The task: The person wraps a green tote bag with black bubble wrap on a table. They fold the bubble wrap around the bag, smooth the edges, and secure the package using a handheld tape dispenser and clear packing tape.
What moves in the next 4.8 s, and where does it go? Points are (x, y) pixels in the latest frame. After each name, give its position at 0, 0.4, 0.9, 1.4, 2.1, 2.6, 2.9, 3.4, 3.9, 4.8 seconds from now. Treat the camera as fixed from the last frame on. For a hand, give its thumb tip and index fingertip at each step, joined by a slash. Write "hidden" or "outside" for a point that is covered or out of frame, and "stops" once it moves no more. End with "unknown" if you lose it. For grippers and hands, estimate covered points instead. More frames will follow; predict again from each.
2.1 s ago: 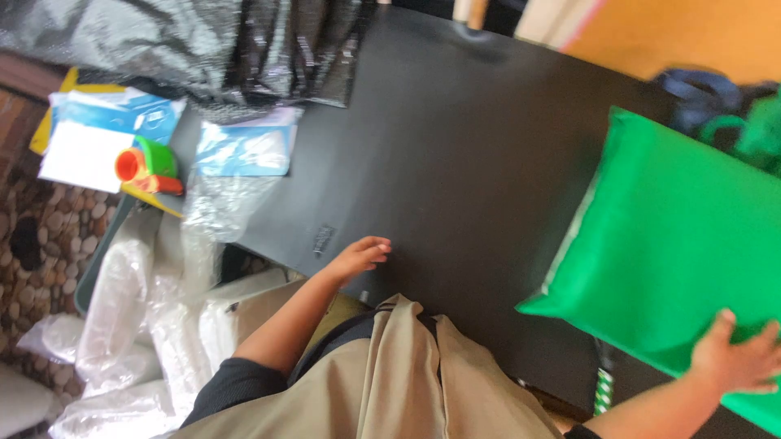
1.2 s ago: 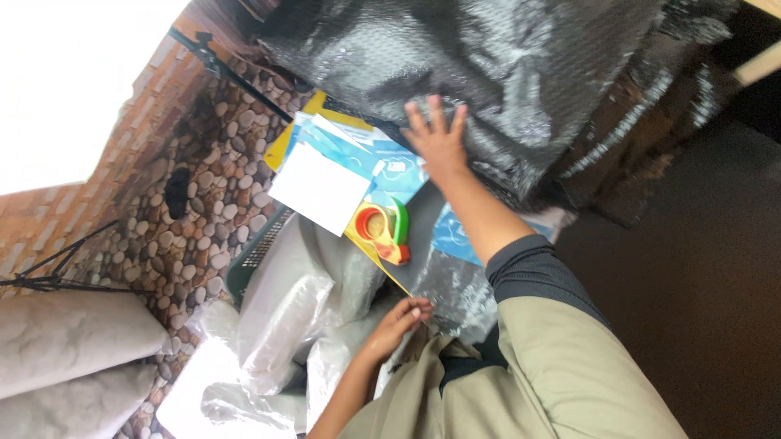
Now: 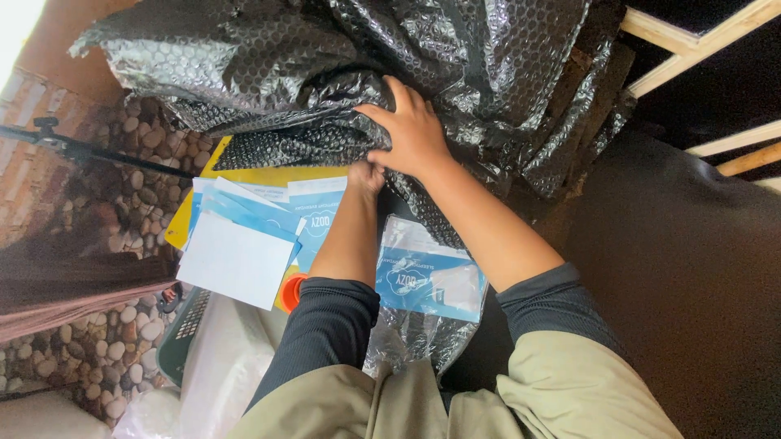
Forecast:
black bubble wrap sheet: (366, 152) (359, 162) (344, 270) (511, 319) outside outside outside (702, 398) (733, 334) (614, 345)
left hand: (339, 146)/(372, 129) (365, 167)/(365, 178) (343, 347)/(334, 358) unknown
right hand: (374, 155)/(358, 107) (410, 132)/(367, 108) (398, 134)/(366, 109) (355, 236)/(338, 199) outside outside outside outside outside (765, 434)/(776, 434)

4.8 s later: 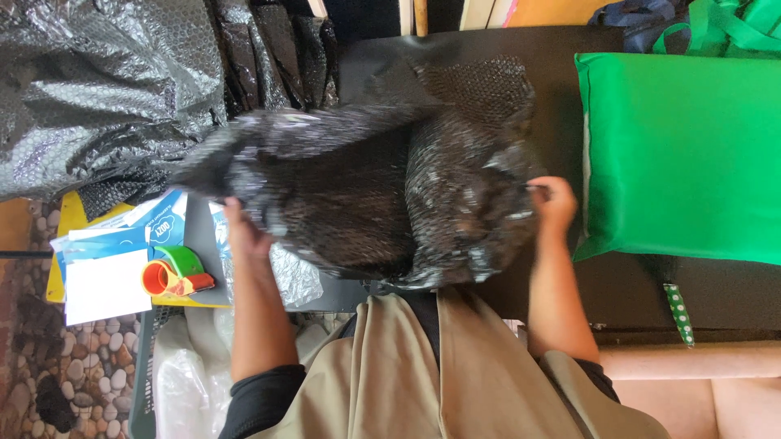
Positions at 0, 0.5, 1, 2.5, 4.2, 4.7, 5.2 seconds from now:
filled green tote bag: (689, 156) (689, 156) (689, 156) outside (622, 135) (377, 184) (406, 177)
black bubble wrap sheet: (384, 183) (390, 167) (358, 187) (422, 170) (300, 182) (550, 156) (582, 175)
left hand: (230, 197)/(230, 198) (226, 228)/(229, 229) (150, 242)/(98, 236) (594, 269)/(595, 256) (402, 238)/(376, 189) (245, 234)/(234, 225) (284, 234)/(267, 223)
right hand: (531, 189)/(531, 183) (528, 235)/(553, 203) (558, 226)/(570, 210) (780, 150)/outside unknown

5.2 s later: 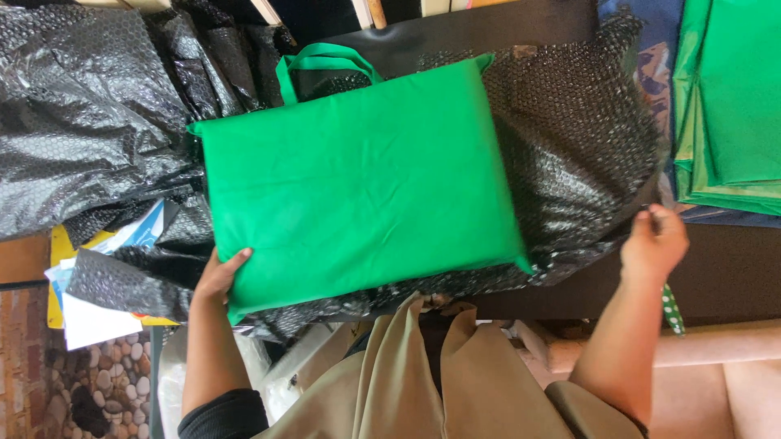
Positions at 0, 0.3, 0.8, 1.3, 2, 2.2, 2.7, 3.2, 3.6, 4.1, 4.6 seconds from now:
filled green tote bag: (360, 185) (479, 172) (540, 169) (538, 161) (525, 166) stops
black bubble wrap sheet: (537, 171) (663, 167) (515, 182) (473, 180) (438, 176) (437, 176) (452, 180) (465, 191) (469, 190) (462, 189) (463, 192)
left hand: (250, 250)/(237, 238) (359, 235)/(338, 218) (361, 224)/(360, 208) (216, 164)/(215, 162) (331, 288)/(334, 270) (322, 309)/(323, 303) (357, 309)/(349, 297) (385, 321)/(364, 295) stops
right hand: (645, 213)/(649, 205) outside (426, 291)/(409, 262) (420, 279)/(399, 269) (390, 265)/(371, 249) (385, 269)/(369, 253) (552, 298)/(547, 281) (639, 299)/(637, 295) (668, 275)/(698, 273) (695, 268)/(702, 274) (715, 316)/(710, 309)

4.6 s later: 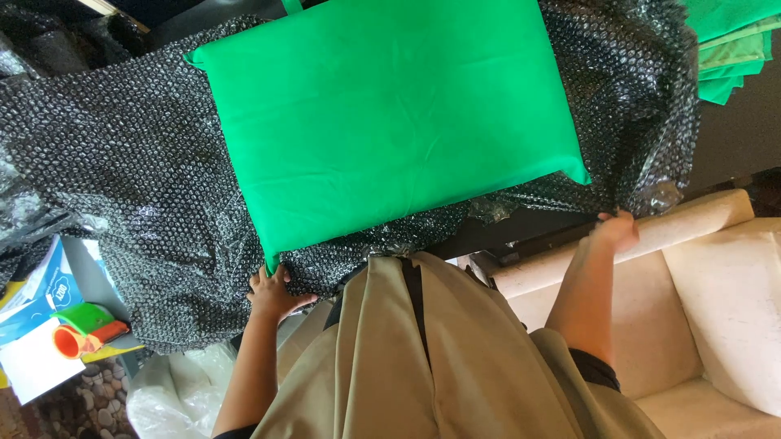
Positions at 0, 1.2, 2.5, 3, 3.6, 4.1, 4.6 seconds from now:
filled green tote bag: (393, 119) (393, 119) (347, 142) (350, 148) (380, 127) stops
black bubble wrap sheet: (354, 152) (369, 146) (346, 149) (346, 149) (348, 145) (310, 156) (304, 161)
left hand: (316, 298)/(288, 278) (334, 292)/(333, 285) (214, 258)/(208, 239) (206, 256)/(202, 240) (163, 286)/(120, 288) (120, 300)/(118, 305) (111, 286)/(123, 278)
right hand: (621, 213)/(617, 207) (507, 217)/(511, 214) (483, 135)/(486, 128) (470, 145)/(477, 140) (230, 301)/(190, 279) (231, 282)/(204, 268) (240, 291)/(222, 278)

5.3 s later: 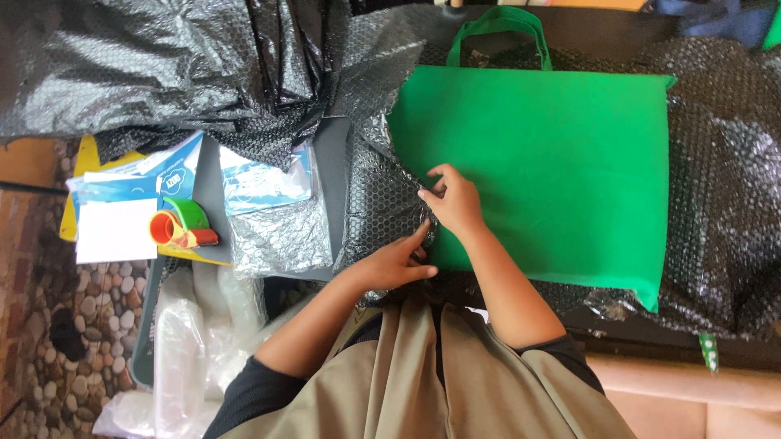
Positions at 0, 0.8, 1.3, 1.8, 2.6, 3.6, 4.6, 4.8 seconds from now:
black bubble wrap sheet: (543, 183) (515, 185) (514, 186) (530, 181) (561, 187) (517, 178) (522, 176) (522, 169)
left hand: (432, 268)/(424, 225) (356, 306)/(341, 291) (327, 315)/(321, 324) (393, 146)/(375, 107) (425, 130)/(409, 98) (476, 256)/(471, 206) (470, 173)/(460, 178) (470, 172)/(459, 178)
right hand: (422, 196)/(431, 177) (421, 199)/(419, 173) (423, 201)/(416, 173) (398, 233)/(423, 174) (448, 235)/(456, 196) (757, 237)/(766, 212) (559, 307)/(564, 294) (536, 326)/(535, 320)

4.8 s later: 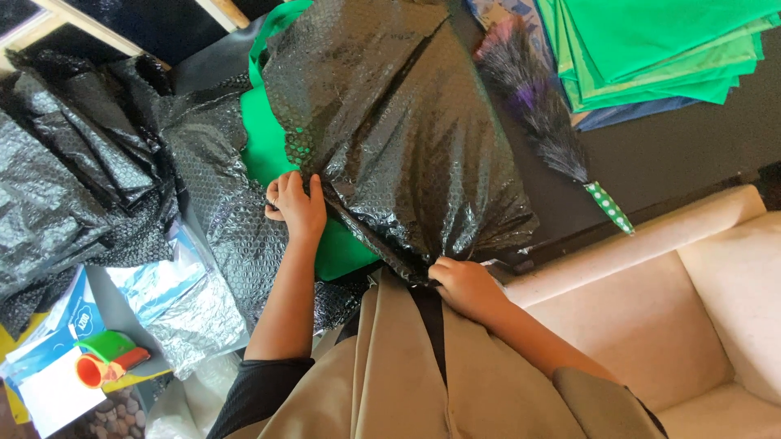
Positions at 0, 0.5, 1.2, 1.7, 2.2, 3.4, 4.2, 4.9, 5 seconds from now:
black bubble wrap sheet: (372, 146) (371, 155) (366, 172) (361, 173) (352, 168) (357, 170) (333, 158) (346, 140) (332, 141)
left hand: (313, 179)/(304, 190) (313, 180)/(304, 190) (302, 179)/(296, 190) (288, 139)/(250, 116) (246, 87)/(228, 60) (350, 301)/(345, 297) (314, 262)/(310, 251) (306, 241)/(270, 205) (288, 230)/(267, 207)
right hand: (441, 284)/(436, 280) (422, 307)/(421, 304) (362, 317)/(366, 310) (362, 326)/(364, 314) (365, 320)/(368, 317) (517, 229)/(519, 233) (457, 33)/(463, 20) (363, 21)/(367, 17) (316, 43)/(317, 25)

